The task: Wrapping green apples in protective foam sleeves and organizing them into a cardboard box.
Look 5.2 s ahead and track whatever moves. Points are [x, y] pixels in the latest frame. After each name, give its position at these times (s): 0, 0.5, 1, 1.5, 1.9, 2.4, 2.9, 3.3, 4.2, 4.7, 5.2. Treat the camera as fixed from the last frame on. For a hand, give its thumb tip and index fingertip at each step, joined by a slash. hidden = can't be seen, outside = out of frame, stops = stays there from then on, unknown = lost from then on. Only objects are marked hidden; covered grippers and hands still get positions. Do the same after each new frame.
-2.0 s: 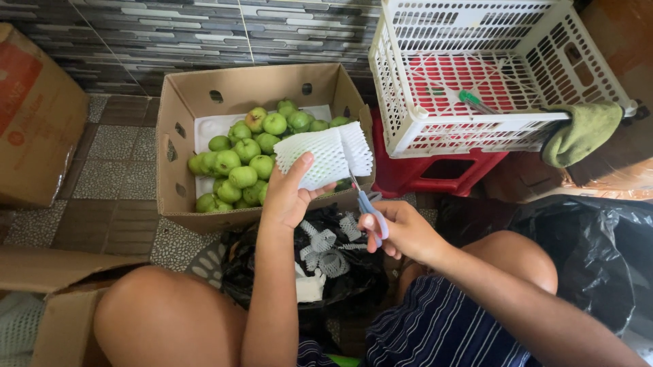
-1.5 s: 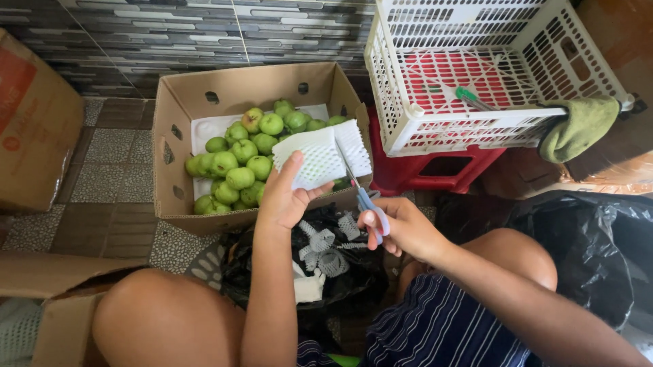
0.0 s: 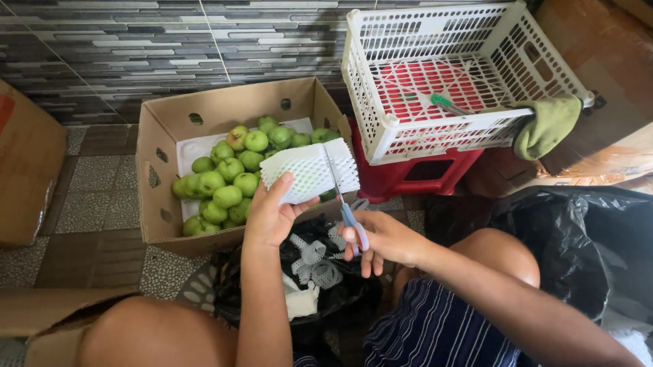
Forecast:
green apple wrapped in white foam sleeve: [299, 174] [298, 173] [300, 174] [304, 177] [304, 177] [306, 177] [309, 181] [309, 184] [312, 191] stops
blue-handled scissors: [343, 204] [342, 205] [345, 205] [348, 201] [349, 202] [350, 202] [355, 201] stops
left hand: [289, 174]/[288, 161] [287, 174]/[288, 161] [290, 175]/[289, 162] [295, 176]/[293, 163] [293, 175]/[294, 163] [296, 177]/[298, 167] [299, 179]/[306, 172] [298, 180]/[307, 176] [303, 184]/[311, 185] [303, 187]/[311, 185] [298, 188]/[307, 187]
right hand: [340, 231]/[339, 238] [336, 242]/[341, 242] [344, 230]/[339, 239] [348, 218]/[343, 237] [345, 227]/[348, 238] [346, 222]/[348, 236] [351, 217]/[351, 233] [354, 219]/[354, 232] [358, 205]/[353, 230] [358, 208]/[354, 229] [357, 211]/[354, 231]

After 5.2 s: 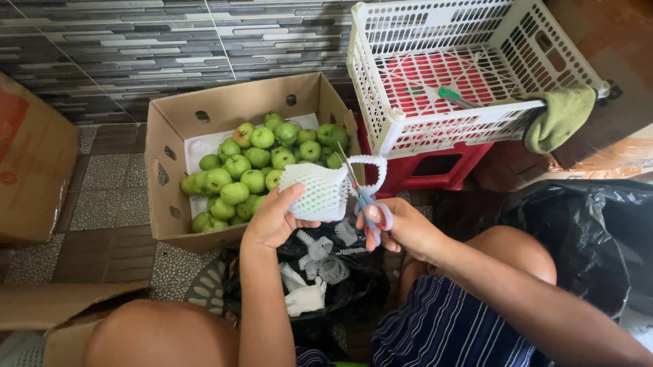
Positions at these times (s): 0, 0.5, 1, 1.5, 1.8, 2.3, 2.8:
green apple wrapped in white foam sleeve: [314, 192] [312, 195] [298, 176] [316, 185] [318, 184] [310, 178] [314, 169]
blue-handled scissors: [361, 194] [362, 198] [377, 175] [364, 192] [362, 193] [428, 100] [427, 101]
white foam ring offcut: [366, 174] [356, 179] [337, 270] stops
left hand: [304, 185]/[313, 184] [299, 188]/[310, 185] [267, 168]/[297, 170] [286, 170]/[315, 179] [288, 169]/[319, 180] [281, 171]/[308, 173] [289, 172]/[300, 151]
right hand: [363, 208]/[360, 228] [360, 219]/[365, 230] [370, 210]/[365, 198] [357, 232]/[360, 222] [357, 234]/[361, 224] [409, 126]/[426, 121] [429, 116]/[438, 111]

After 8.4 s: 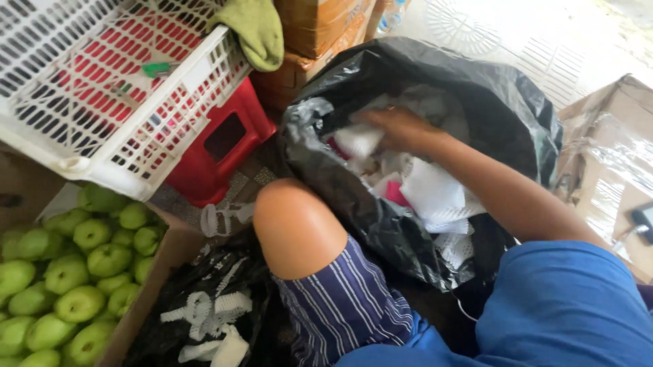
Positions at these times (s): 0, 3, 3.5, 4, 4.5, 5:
white foam net sleeve: [357, 140] [311, 81] outside outside outside outside
right hand: [381, 146]/[363, 111] [326, 81]/[326, 73] outside outside [102, 290]/[65, 312] [117, 288]/[73, 315]

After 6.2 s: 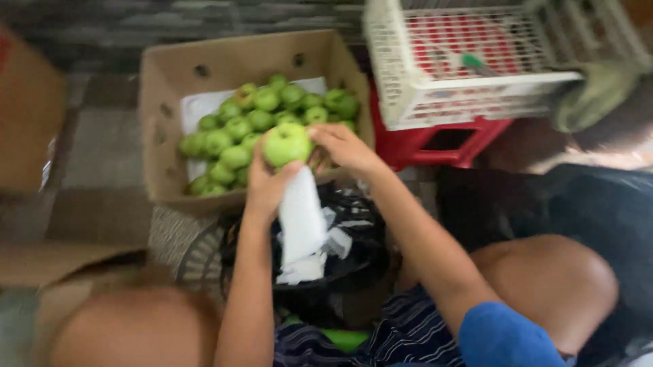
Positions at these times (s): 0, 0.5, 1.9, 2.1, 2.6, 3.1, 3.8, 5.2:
blue-handled scissors: [442, 60] [442, 60] [475, 32] [457, 76] [419, 192] [424, 199] [414, 233] [385, 247]
white foam net sleeve: [301, 214] [287, 205] [319, 214] [321, 226] [359, 233] [384, 235] [361, 264] [333, 292]
green apple: [287, 146] [290, 134] [322, 132] [328, 139] [354, 154] [388, 172] [375, 203] [341, 232]
left hand: [301, 161]/[274, 133] [278, 141]/[311, 137] [333, 154]/[320, 122] [342, 167]/[328, 119] [378, 182]/[342, 119] [402, 187]/[380, 141] [385, 217]/[377, 179] [351, 245]/[339, 209]
right hand: [311, 130]/[300, 128] [466, 70]/[482, 71] [475, 78]/[468, 71] [453, 126]/[449, 110] [410, 247]/[407, 201] [410, 251]/[412, 212] [402, 271]/[398, 263] [380, 274]/[384, 281]

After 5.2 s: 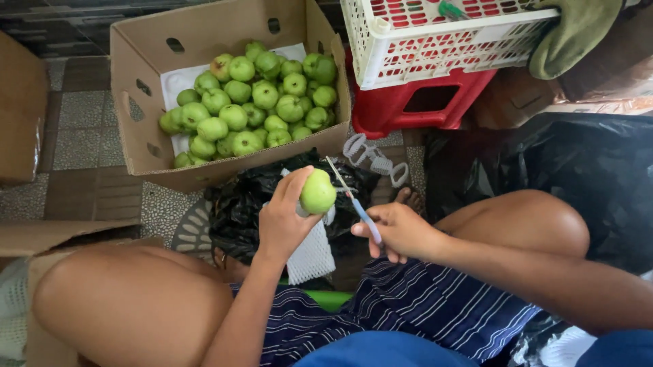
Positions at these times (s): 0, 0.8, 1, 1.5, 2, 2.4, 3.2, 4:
blue-handled scissors: [353, 201] [432, 13] [428, 18] [411, 5] stops
white foam net sleeve: [309, 250] [297, 244] [300, 241] [325, 211] [317, 184] [393, 151] [293, 83] [310, 53]
green apple: [315, 192] [288, 175] [292, 174] [324, 132] [350, 83] [349, 75] [347, 99] [343, 82]
left hand: [327, 205]/[311, 168] [296, 188]/[286, 167] [300, 186]/[289, 163] [345, 159]/[318, 110] [315, 120]/[307, 114] [357, 95]/[357, 83] [315, 67]/[317, 59] [315, 84]/[293, 50]
right hand: [354, 231]/[360, 238] [430, 18]/[444, 20] [434, 27]/[448, 25] [347, 125]/[335, 85] [365, 72]/[336, 70] [370, 69]/[338, 84] [365, 99]/[336, 53] [340, 103]/[346, 51]

